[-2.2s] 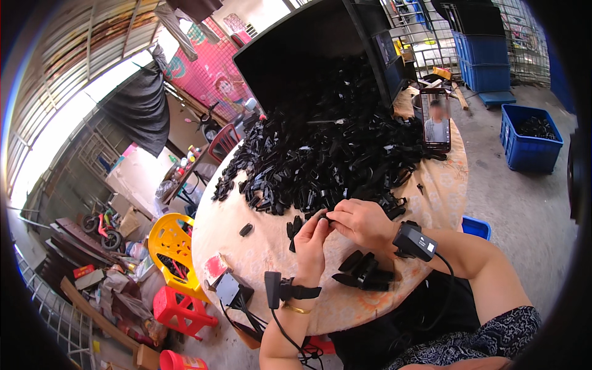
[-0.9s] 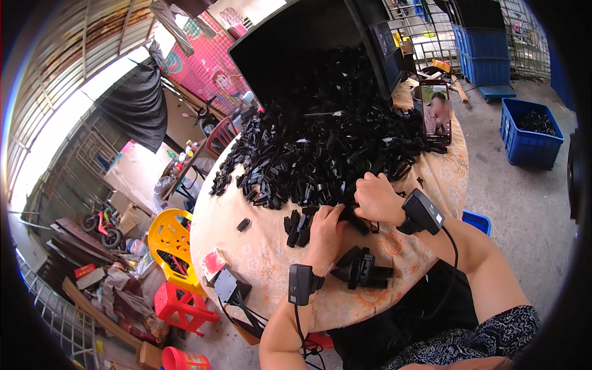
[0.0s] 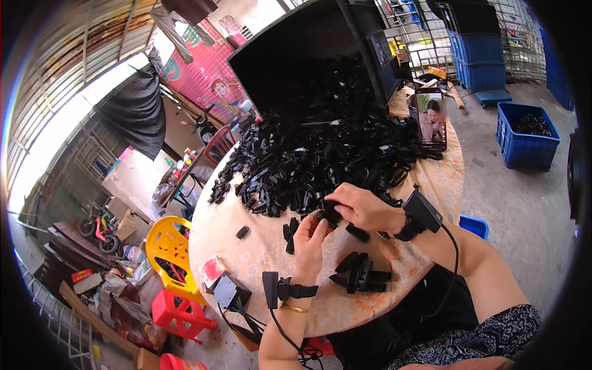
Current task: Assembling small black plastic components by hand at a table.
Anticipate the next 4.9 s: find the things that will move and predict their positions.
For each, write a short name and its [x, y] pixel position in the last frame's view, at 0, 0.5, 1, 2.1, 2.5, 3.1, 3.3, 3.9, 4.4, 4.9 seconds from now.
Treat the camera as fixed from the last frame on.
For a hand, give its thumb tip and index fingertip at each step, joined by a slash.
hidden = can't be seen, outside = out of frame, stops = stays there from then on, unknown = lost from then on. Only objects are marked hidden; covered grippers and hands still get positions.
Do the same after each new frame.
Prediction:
small black plastic clip: [329, 213] [327, 217] [328, 220] [346, 253] [346, 253] [346, 253] [346, 253] [346, 253] [346, 253] hidden
small black plastic clip: hidden hidden hidden [306, 229] [342, 231] [327, 218] [325, 216] [330, 219] [328, 225] [350, 246]
left hand: [324, 221]/[323, 210] [324, 222]/[323, 208] [317, 221]/[317, 208] [309, 238]/[301, 233] [348, 237]/[341, 227] [329, 226]/[326, 215] [321, 223]/[319, 215] [318, 222]/[317, 211] [315, 227]/[317, 215] [345, 248]/[346, 236]
right hand: [340, 209]/[329, 199] [337, 216]/[330, 218] [332, 229]/[330, 215] [348, 205]/[337, 196] [343, 202]/[335, 197] [335, 214]/[331, 205] [334, 220]/[328, 207] [333, 227]/[326, 213] [327, 237]/[333, 228] [357, 186]/[358, 184]

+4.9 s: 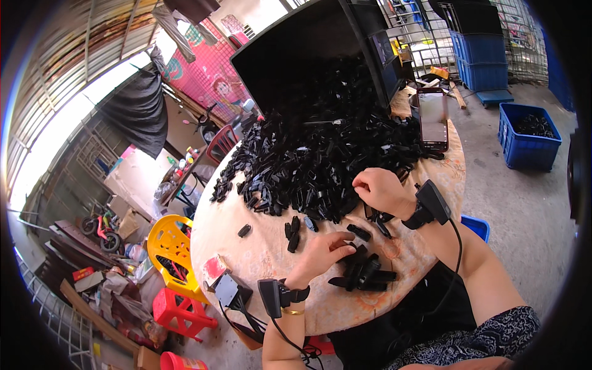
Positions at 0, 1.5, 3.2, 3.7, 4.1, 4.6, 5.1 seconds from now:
small black plastic clip: hidden [322, 220] [330, 248] [335, 265] stops
small black plastic clip: hidden hidden hidden [314, 224] [326, 224] [329, 216] [333, 217]
left hand: [346, 247]/[347, 236] [300, 216]/[314, 214] [328, 233]/[325, 225] [309, 230]/[312, 220] [329, 230]/[327, 219] [328, 225]/[326, 211] [336, 226]/[335, 216]
right hand: [358, 186]/[359, 184] [334, 226]/[329, 212] [349, 187]/[353, 186] [362, 209]/[371, 200] [345, 212]/[351, 208] [342, 219]/[333, 208] [337, 213]/[332, 208]

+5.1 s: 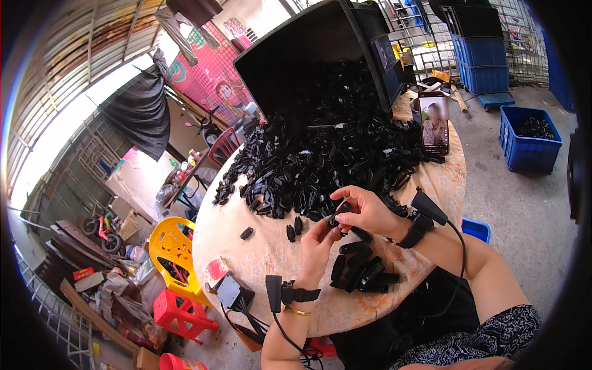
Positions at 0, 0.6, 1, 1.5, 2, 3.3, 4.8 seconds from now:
small black plastic clip: [336, 219] [331, 221] [332, 226] [342, 236] [351, 245] [351, 245] hidden
small black plastic clip: [298, 226] [298, 226] [298, 226] [298, 226] [296, 227] [331, 218] [330, 226]
left hand: [339, 229]/[337, 219] [326, 227]/[324, 213] [320, 227]/[322, 214] [333, 233]/[333, 223] [297, 232]/[291, 227] [331, 227]/[327, 214] [319, 227]/[321, 214]
right hand: [340, 216]/[335, 210] [336, 217]/[338, 222] [331, 239]/[341, 233] [356, 202]/[364, 197] [364, 207]/[357, 193] [342, 219]/[333, 206] [331, 235]/[339, 220]

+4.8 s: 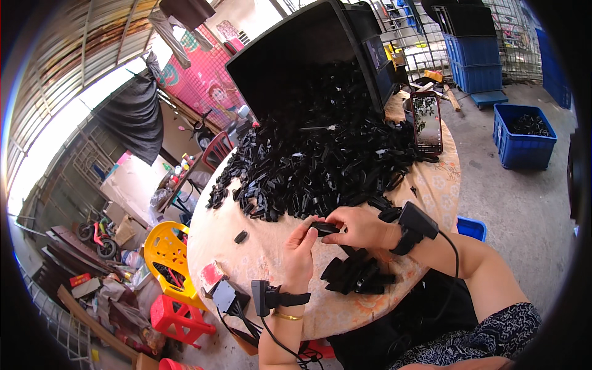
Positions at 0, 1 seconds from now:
small black plastic clip: [325, 228] [347, 244]
right hand: [325, 237]/[334, 222] [365, 205]/[364, 197]

